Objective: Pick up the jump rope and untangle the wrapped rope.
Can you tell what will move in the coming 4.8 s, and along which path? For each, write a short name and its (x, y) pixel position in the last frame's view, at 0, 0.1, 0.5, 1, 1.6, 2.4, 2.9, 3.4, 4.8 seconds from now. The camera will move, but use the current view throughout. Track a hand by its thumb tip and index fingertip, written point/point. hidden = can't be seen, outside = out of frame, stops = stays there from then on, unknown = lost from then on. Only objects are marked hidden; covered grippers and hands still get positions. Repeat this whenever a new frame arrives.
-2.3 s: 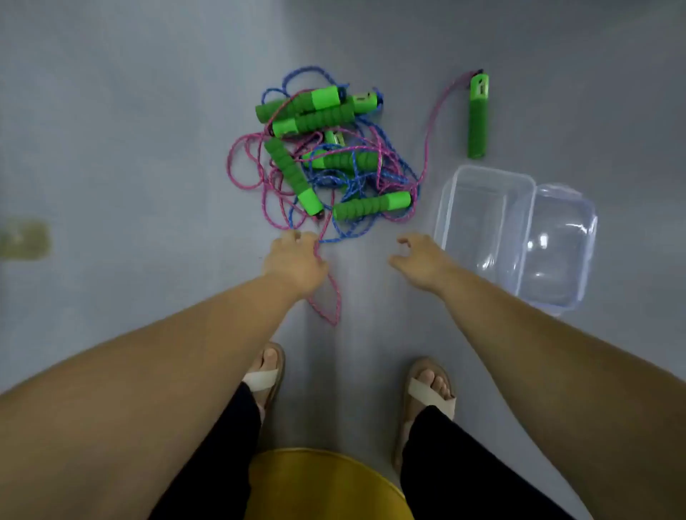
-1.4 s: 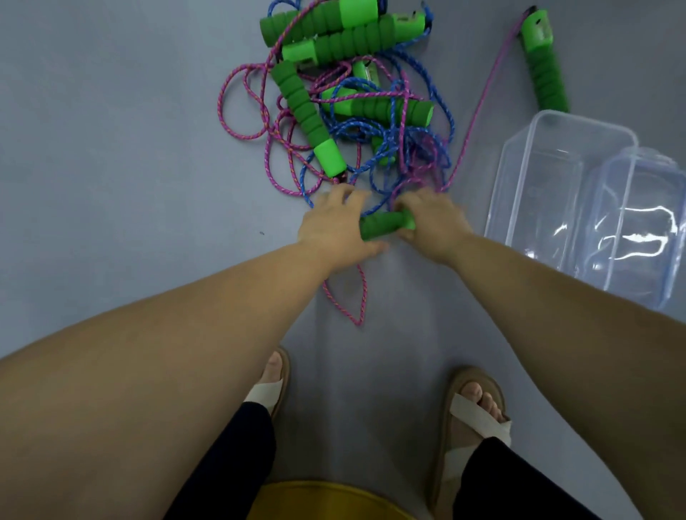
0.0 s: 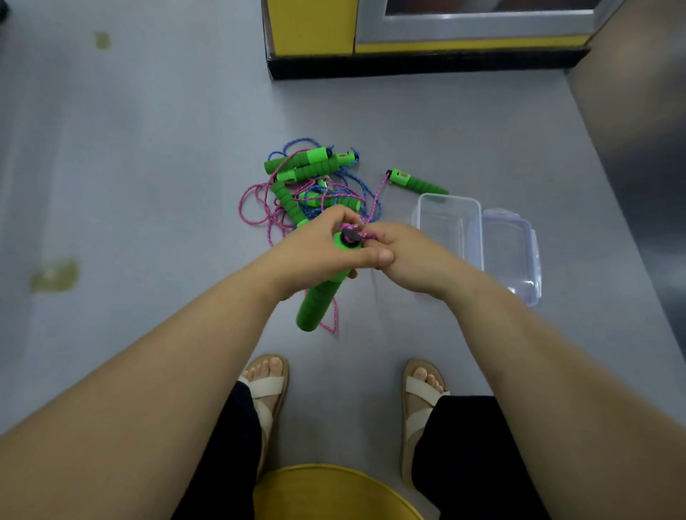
pink jump rope with green handles: (341, 252) (329, 247) (314, 210) (297, 218) (254, 234) (277, 221) (287, 232) (295, 240) (265, 213)
left hand: (400, 263)/(372, 237) (371, 236)/(361, 237) (313, 219)/(316, 208) (325, 159)/(294, 169) (262, 189)/(273, 197) (301, 158)/(300, 190) (332, 198)/(321, 203) (337, 218)/(323, 225) (273, 162)/(271, 176)
right hand: (358, 245)/(359, 263) (358, 249)/(367, 253) (377, 206)/(380, 222) (345, 223)/(345, 241) (373, 259)/(381, 264) (349, 239)/(354, 246) (334, 195)/(331, 215) (332, 217)/(344, 237) (367, 197)/(367, 219)

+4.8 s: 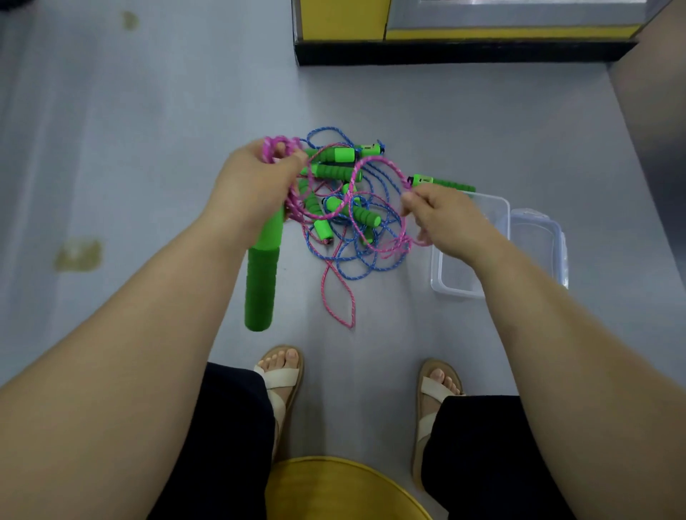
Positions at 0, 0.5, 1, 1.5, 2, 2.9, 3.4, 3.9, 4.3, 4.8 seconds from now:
pink jump rope with green handles: (295, 204) (339, 221) (296, 197) (326, 211) (288, 187) (251, 192) (343, 221) (239, 200) (308, 231) (351, 241)
left hand: (309, 150)/(306, 165) (372, 187)/(364, 215) (321, 162)/(315, 164) (370, 173)/(362, 188) (279, 142)/(276, 144) (249, 152)/(257, 148) (384, 194)/(388, 199) (231, 149)/(229, 157) (338, 198)/(329, 212) (381, 201)/(377, 221)
right hand: (402, 191)/(399, 214) (355, 222)/(364, 239) (401, 196)/(398, 217) (374, 207)/(373, 212) (403, 188)/(395, 211) (433, 242)/(431, 255) (369, 207)/(380, 232) (441, 267)/(445, 278) (383, 234)/(388, 260) (396, 244)/(407, 247)

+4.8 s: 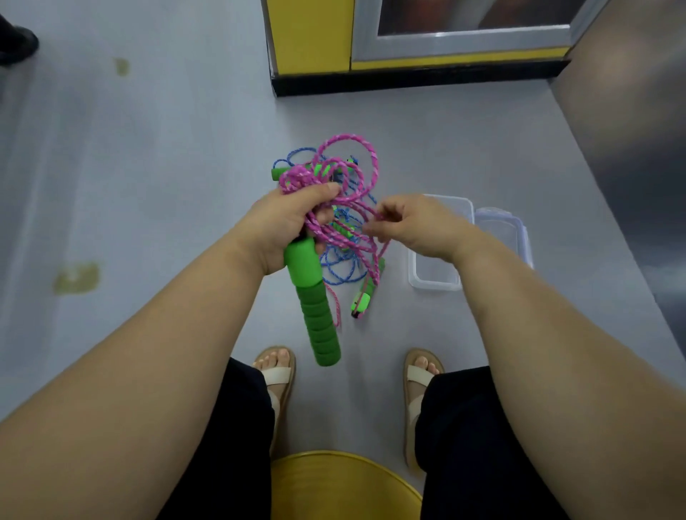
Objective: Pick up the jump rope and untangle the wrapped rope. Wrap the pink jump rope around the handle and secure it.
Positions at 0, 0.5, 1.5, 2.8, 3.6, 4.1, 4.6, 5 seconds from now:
pink jump rope with green handles: (319, 225) (292, 232) (336, 501) (450, 484) (440, 477) hidden (226, 146) (258, 239)
left hand: (339, 188)/(336, 203) (311, 198)/(310, 211) unknown
right hand: (358, 227)/(369, 231) (408, 171)/(403, 214) outside/(338, 416) (441, 406)/(402, 383) (546, 332)/(502, 318) (535, 308)/(494, 366) unknown

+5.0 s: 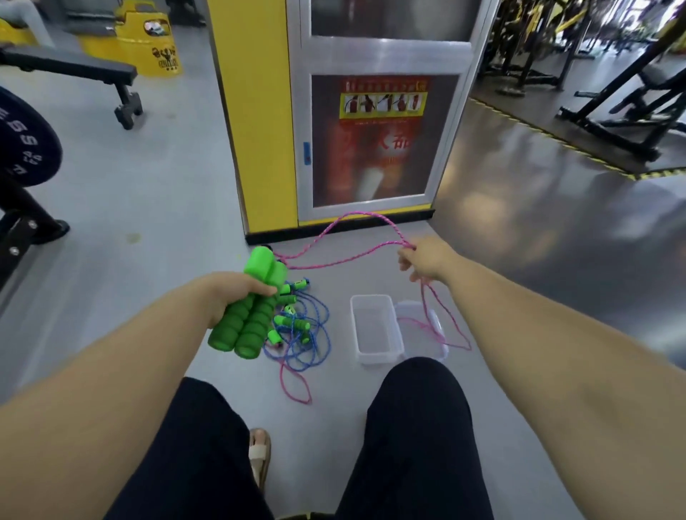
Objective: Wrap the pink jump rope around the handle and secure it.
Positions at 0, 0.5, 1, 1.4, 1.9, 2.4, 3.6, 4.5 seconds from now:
pink jump rope with green handles: (259, 289) (298, 325) (296, 337) (303, 334) (305, 341) (315, 336) (333, 317) (326, 294)
left hand: (278, 296)/(273, 307) (312, 328)/(313, 338) (306, 349)/(309, 355) (319, 355)/(331, 357) (320, 353)/(327, 361) (324, 372)/(334, 363) (289, 296)/(296, 299) (309, 335)/(321, 320)
right hand: (404, 246)/(401, 260) (329, 313)/(321, 267) (329, 340)/(320, 315) (316, 304)/(328, 304) (305, 290)/(305, 284) (321, 283)/(320, 279) (318, 297)/(313, 294) (350, 294)/(336, 289)

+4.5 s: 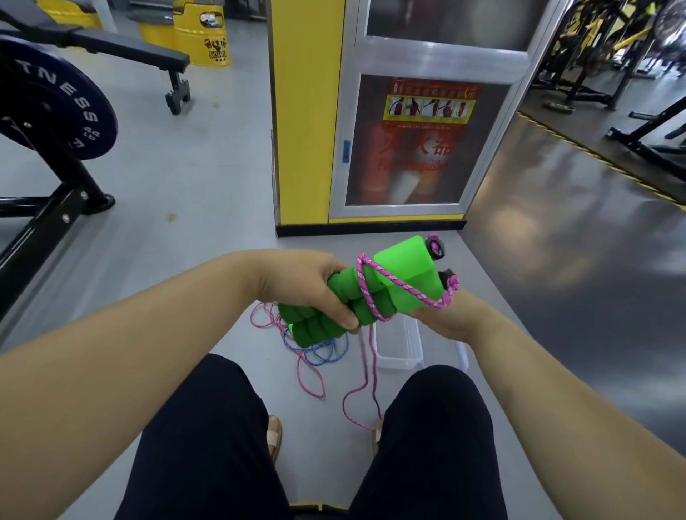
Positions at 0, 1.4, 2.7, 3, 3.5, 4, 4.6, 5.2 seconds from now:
pink jump rope with green handles: (370, 287) (354, 275) (349, 256) (349, 270) (339, 255) (353, 288) (355, 260) (328, 261)
left hand: (351, 325)/(363, 312) (354, 311)/(358, 303) (333, 273)/(340, 243) (325, 270)/(339, 249) (329, 273)/(334, 240) (331, 280)/(339, 265) (350, 289)/(360, 239) (310, 265)/(300, 263)
right hand: (392, 291)/(379, 284) (359, 266)/(362, 289) (353, 284)/(364, 291) (363, 272)/(363, 256) (352, 255)/(347, 240) (353, 284)/(343, 265) (366, 278)/(370, 288) (325, 278)/(343, 281)

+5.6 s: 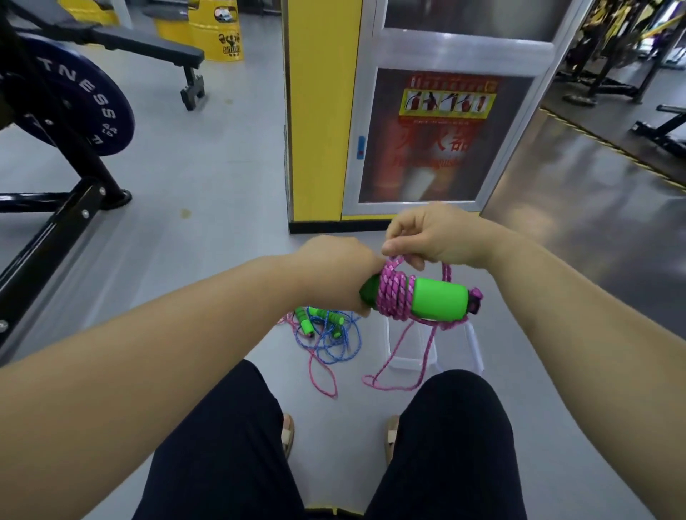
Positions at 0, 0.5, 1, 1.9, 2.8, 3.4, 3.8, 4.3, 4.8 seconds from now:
pink jump rope with green handles: (399, 295) (390, 264) (385, 236) (378, 223) (423, 318) (409, 250) (385, 237) (380, 298) (421, 321)
left hand: (377, 303)/(375, 277) (384, 295)/(384, 268) (390, 273)/(384, 245) (354, 260)/(341, 257) (369, 311)/(391, 292) (370, 279)/(389, 243) (353, 259)/(350, 242) (329, 266)/(363, 254) (360, 301)/(398, 282)
right hand: (376, 252)/(387, 256) (380, 298)/(365, 274) (380, 272)/(385, 277) (397, 279)/(382, 295) (408, 284)/(410, 295) (394, 282)/(396, 298) (373, 292)/(356, 302) (374, 283)/(366, 268) (401, 273)/(415, 295)

